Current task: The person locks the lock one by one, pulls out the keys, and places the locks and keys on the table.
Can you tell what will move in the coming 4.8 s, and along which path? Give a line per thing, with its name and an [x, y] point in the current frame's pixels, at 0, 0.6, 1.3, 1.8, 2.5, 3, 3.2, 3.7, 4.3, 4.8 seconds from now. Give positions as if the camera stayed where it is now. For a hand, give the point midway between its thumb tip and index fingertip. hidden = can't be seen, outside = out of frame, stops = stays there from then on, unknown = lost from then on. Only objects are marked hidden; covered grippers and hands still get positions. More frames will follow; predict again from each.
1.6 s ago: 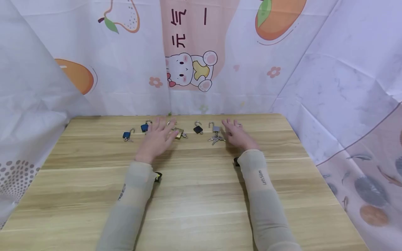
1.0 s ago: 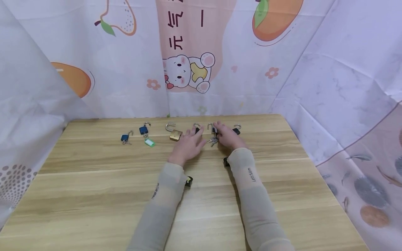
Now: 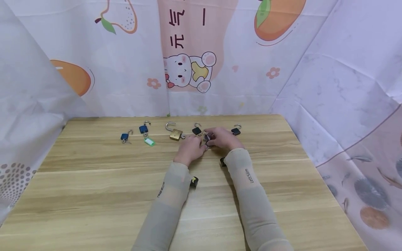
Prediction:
silver padlock: [207, 138] [205, 141] [202, 134] [194, 131] [193, 129] [194, 130] [194, 130] [194, 129] stops
bunch of silver keys: [206, 146] [204, 149] [204, 146] [193, 139] [189, 137] [190, 137] [191, 138] [192, 137] stops
left hand: [207, 147] [202, 149] [203, 143] [196, 139] [191, 136] [193, 139] [194, 140] [195, 139] stops
right hand: [209, 137] [206, 145] [205, 135] [198, 130] [199, 120] [201, 122] [201, 122] [199, 122] stops

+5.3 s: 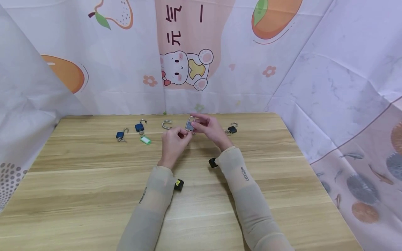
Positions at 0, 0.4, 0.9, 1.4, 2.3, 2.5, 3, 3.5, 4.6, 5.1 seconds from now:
silver padlock: [190, 125] [190, 126] [191, 127] [190, 126] [193, 124] [193, 124] [192, 124] [191, 126] [188, 127] [178, 129]
bunch of silver keys: [189, 132] [190, 138] [189, 140] [189, 139] [189, 141] [184, 139] [167, 158] [163, 160] stops
left hand: [192, 134] [194, 134] [194, 134] [194, 133] [194, 135] [188, 133] [173, 150] [170, 151] [167, 145] [171, 135]
right hand: [193, 119] [193, 119] [193, 120] [193, 119] [196, 118] [196, 118] [195, 120] [194, 121] [190, 124] [180, 126]

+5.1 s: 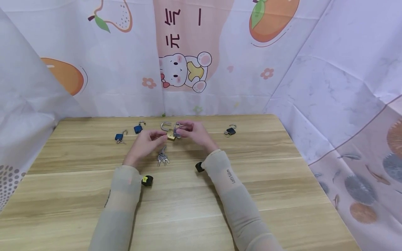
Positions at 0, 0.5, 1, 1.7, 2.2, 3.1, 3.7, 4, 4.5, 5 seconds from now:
silver padlock: [177, 131] [171, 134] [169, 136] [165, 133] [163, 134] [161, 141] [161, 141] [160, 141] [161, 140] hidden
left hand: [169, 136] [169, 136] [170, 137] [165, 135] [162, 137] [161, 142] [161, 141] [160, 141] [160, 137] [173, 137]
right hand: [179, 128] [172, 129] [171, 130] [170, 131] [169, 135] [166, 143] [166, 143] [166, 142] [168, 139] [179, 127]

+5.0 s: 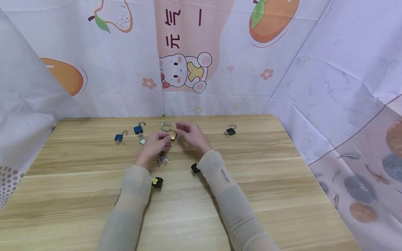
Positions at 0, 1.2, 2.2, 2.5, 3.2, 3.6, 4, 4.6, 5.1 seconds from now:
brass padlock: [172, 135] [175, 135] [174, 135] [175, 134] [180, 136] stops
single silver key: [179, 137] [177, 142] [174, 143] [174, 141] [177, 145] [179, 145] [181, 147] stops
left hand: [173, 137] [171, 136] [171, 135] [172, 135] [176, 137] [177, 137] [182, 139] stops
right hand: [179, 128] [180, 134] [181, 132] [185, 129] [185, 123] stops

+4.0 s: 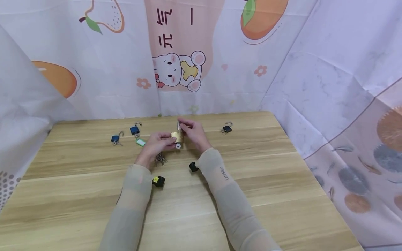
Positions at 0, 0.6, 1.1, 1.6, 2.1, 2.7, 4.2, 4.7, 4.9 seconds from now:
left hand: [178, 138] [176, 137] [177, 137] [179, 135] [177, 134] [177, 132] [174, 128] stops
right hand: [182, 122] [180, 121] [179, 122] [181, 121] [179, 122] [178, 122] [178, 128] stops

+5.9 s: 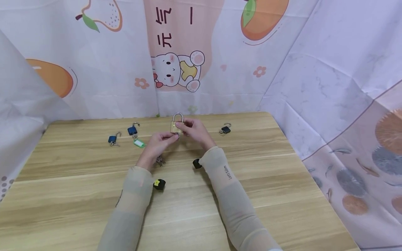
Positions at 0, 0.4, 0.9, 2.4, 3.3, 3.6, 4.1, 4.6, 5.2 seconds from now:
brass padlock: [177, 127] [176, 127] [176, 126] [179, 126] [178, 127] [177, 128] [178, 130] [174, 134] [174, 137]
single silver key: [177, 137] [176, 136] [177, 137] hidden hidden hidden [178, 152] stops
left hand: [181, 137] [180, 136] [180, 136] [179, 156] [181, 156] [181, 154] [176, 138] [173, 137] [173, 140]
right hand: [178, 124] [178, 125] [178, 124] [180, 125] [178, 126] [178, 126] [179, 129] [179, 131] [180, 135]

